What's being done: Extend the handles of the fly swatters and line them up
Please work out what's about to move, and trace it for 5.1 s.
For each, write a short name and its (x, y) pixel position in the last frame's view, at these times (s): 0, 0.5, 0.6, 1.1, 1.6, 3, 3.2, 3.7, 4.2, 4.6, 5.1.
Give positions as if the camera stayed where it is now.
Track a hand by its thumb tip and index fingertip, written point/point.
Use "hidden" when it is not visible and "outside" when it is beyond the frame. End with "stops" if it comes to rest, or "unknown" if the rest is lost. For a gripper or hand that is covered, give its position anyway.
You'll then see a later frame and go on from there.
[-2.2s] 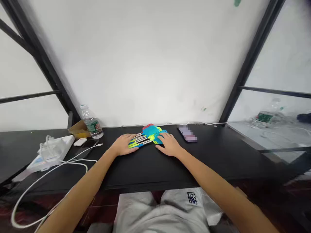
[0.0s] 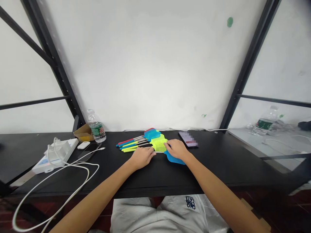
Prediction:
blue fly swatter head: (175, 158) (174, 159) (174, 159) (176, 159) (179, 144) (179, 124) (178, 124) (179, 125) (180, 123) (183, 124) (186, 126)
telescopic metal rod: (159, 153) (158, 154) (158, 154) (160, 153) (158, 150) (169, 136) (168, 138) (170, 139) (170, 138) (172, 138) (176, 138)
left hand: (154, 153)/(151, 155) (155, 155)/(149, 158) (156, 155)/(150, 157) (157, 154)/(154, 155) (155, 151)/(152, 151) (165, 142)/(164, 151) (167, 146)/(164, 151) (168, 146)/(165, 154) (168, 145)/(165, 152) (170, 146)/(165, 153) (169, 152)/(165, 156)
right hand: (165, 143)/(168, 148) (164, 146)/(168, 150) (165, 145)/(168, 149) (165, 143)/(169, 150) (158, 150)/(160, 151) (167, 134)/(167, 141) (168, 131)/(169, 136) (170, 129)/(172, 134) (171, 128)/(173, 132) (172, 129)/(174, 132) (175, 130)/(179, 132)

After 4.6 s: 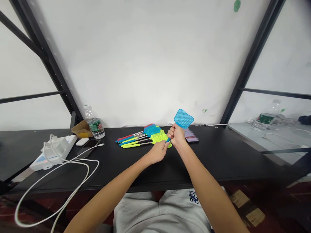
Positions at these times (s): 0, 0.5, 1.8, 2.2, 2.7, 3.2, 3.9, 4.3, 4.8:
blue fly swatter head: (184, 119) (187, 121) (181, 119) (182, 118) (196, 119) (177, 120) stops
telescopic metal rod: (173, 133) (176, 133) (172, 133) (173, 132) (179, 136) (165, 146) (162, 139) (160, 137) (158, 135)
blue handle grip: (168, 141) (169, 143) (168, 141) (166, 145) (159, 144) (157, 148) (159, 153) stops
left hand: (170, 142)/(165, 149) (169, 147)/(165, 152) (173, 140)/(168, 146) (171, 140)/(169, 146) (165, 147)/(158, 152) (158, 148)/(155, 148) (161, 145)/(159, 148) (158, 141)/(156, 145) (156, 139)/(154, 142)
right hand: (172, 124)/(175, 128) (176, 126)/(179, 128) (171, 125)/(174, 128) (172, 123)/(176, 127) (185, 122)/(188, 125) (169, 128)/(170, 131) (169, 125)/(164, 129) (173, 124)/(169, 128) (169, 126)/(166, 130)

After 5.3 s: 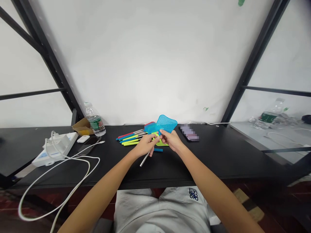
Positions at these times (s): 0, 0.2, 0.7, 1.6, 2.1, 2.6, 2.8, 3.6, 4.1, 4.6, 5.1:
blue fly swatter head: (166, 124) (165, 125) (166, 123) (187, 120) (174, 127) (171, 130) (171, 133) (170, 141) stops
telescopic metal rod: (148, 153) (149, 156) (147, 152) (145, 155) (146, 150) (155, 149) (157, 153) (158, 155) (154, 156) stops
left hand: (161, 139)/(160, 144) (162, 138)/(160, 144) (160, 135)/(157, 141) (160, 137)/(155, 144) (160, 140)/(155, 144) (161, 149)/(162, 150) (164, 155)/(163, 155) (167, 158)/(163, 156) (153, 138)/(149, 144) (154, 140)/(151, 143) (156, 150)/(155, 146)
right hand: (161, 130)/(160, 134) (160, 131)/(161, 136) (160, 129)/(161, 134) (176, 123)/(180, 128) (167, 133)/(170, 135) (169, 135)/(172, 138) (171, 137)/(175, 135) (175, 137)/(179, 139) (173, 133)/(175, 136) (174, 134)/(176, 137) (161, 144)/(163, 144)

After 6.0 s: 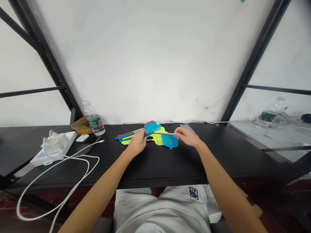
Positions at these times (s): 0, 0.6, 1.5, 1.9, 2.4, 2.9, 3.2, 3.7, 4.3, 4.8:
blue fly swatter head: (170, 141) (170, 141) (170, 141) (170, 141) (170, 141) (170, 141) (170, 141) (170, 141) (171, 141) (178, 131)
telescopic metal rod: (169, 134) (169, 134) (167, 139) (167, 140) (168, 131) (172, 135) (171, 136) (166, 136) (159, 135) (164, 140)
blue handle grip: (154, 134) (154, 135) (155, 142) (155, 142) (157, 138) (162, 143) (162, 143) (158, 144) (148, 151) (145, 156)
left hand: (146, 137)/(147, 135) (147, 137)/(148, 136) (155, 143)/(156, 143) (156, 143)/(157, 143) (156, 139)/(155, 143) (166, 144)/(162, 149) (165, 144)/(163, 150) (165, 141)/(163, 144) (159, 138)/(158, 141) (163, 144)/(158, 150)
right hand: (175, 134)/(175, 136) (176, 135)/(176, 135) (171, 137)/(172, 140) (171, 138)/(173, 141) (175, 126)/(174, 132) (178, 124)/(177, 133) (173, 126)/(176, 134) (169, 127)/(170, 136) (166, 144)/(171, 135) (179, 124)/(181, 130)

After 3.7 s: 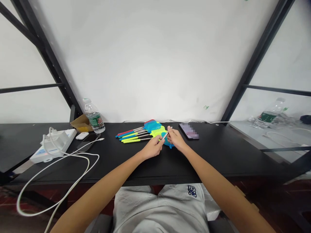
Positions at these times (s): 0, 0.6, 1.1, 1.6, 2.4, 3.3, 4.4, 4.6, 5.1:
blue fly swatter head: (168, 140) (171, 140) (179, 130) (178, 131) (175, 133) (175, 133) (179, 121) (182, 120) (185, 119)
telescopic metal rod: (166, 135) (160, 134) (164, 139) (164, 139) (163, 142) (164, 142) (170, 135) (171, 135) (173, 134)
blue handle grip: (159, 143) (148, 149) (145, 154) (144, 154) (144, 155) hidden (160, 156) (159, 157) (159, 157)
left hand: (166, 140)/(163, 143) (160, 137)/(158, 140) (163, 143)/(159, 149) (163, 143)/(159, 148) (164, 145)/(160, 150) (163, 144)/(158, 150) (172, 138)/(170, 142) (172, 139)/(171, 142) (172, 141)/(171, 144)
right hand: (169, 126)/(171, 136) (166, 143)/(171, 135) (179, 124)/(181, 129) (178, 124)/(180, 130) (175, 127)/(179, 132) (177, 124)/(180, 130) (171, 127)/(171, 132) (173, 124)/(173, 130) (177, 122)/(176, 127)

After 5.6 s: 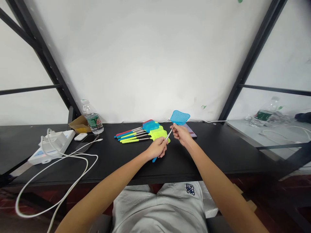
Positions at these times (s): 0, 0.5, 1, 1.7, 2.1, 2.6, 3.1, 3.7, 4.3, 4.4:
blue handle grip: (156, 157) (156, 157) (154, 157) (155, 157) (155, 156) (152, 156) (152, 156) (152, 160) (147, 162) (146, 162)
right hand: (173, 123)/(172, 128) (166, 130)/(168, 135) (168, 128)/(170, 132) (165, 130)/(170, 135) (166, 129)/(171, 133) (169, 127)/(173, 131) (169, 126)/(174, 131) (168, 128)/(167, 132) (169, 126)/(170, 131) (170, 126)/(171, 130)

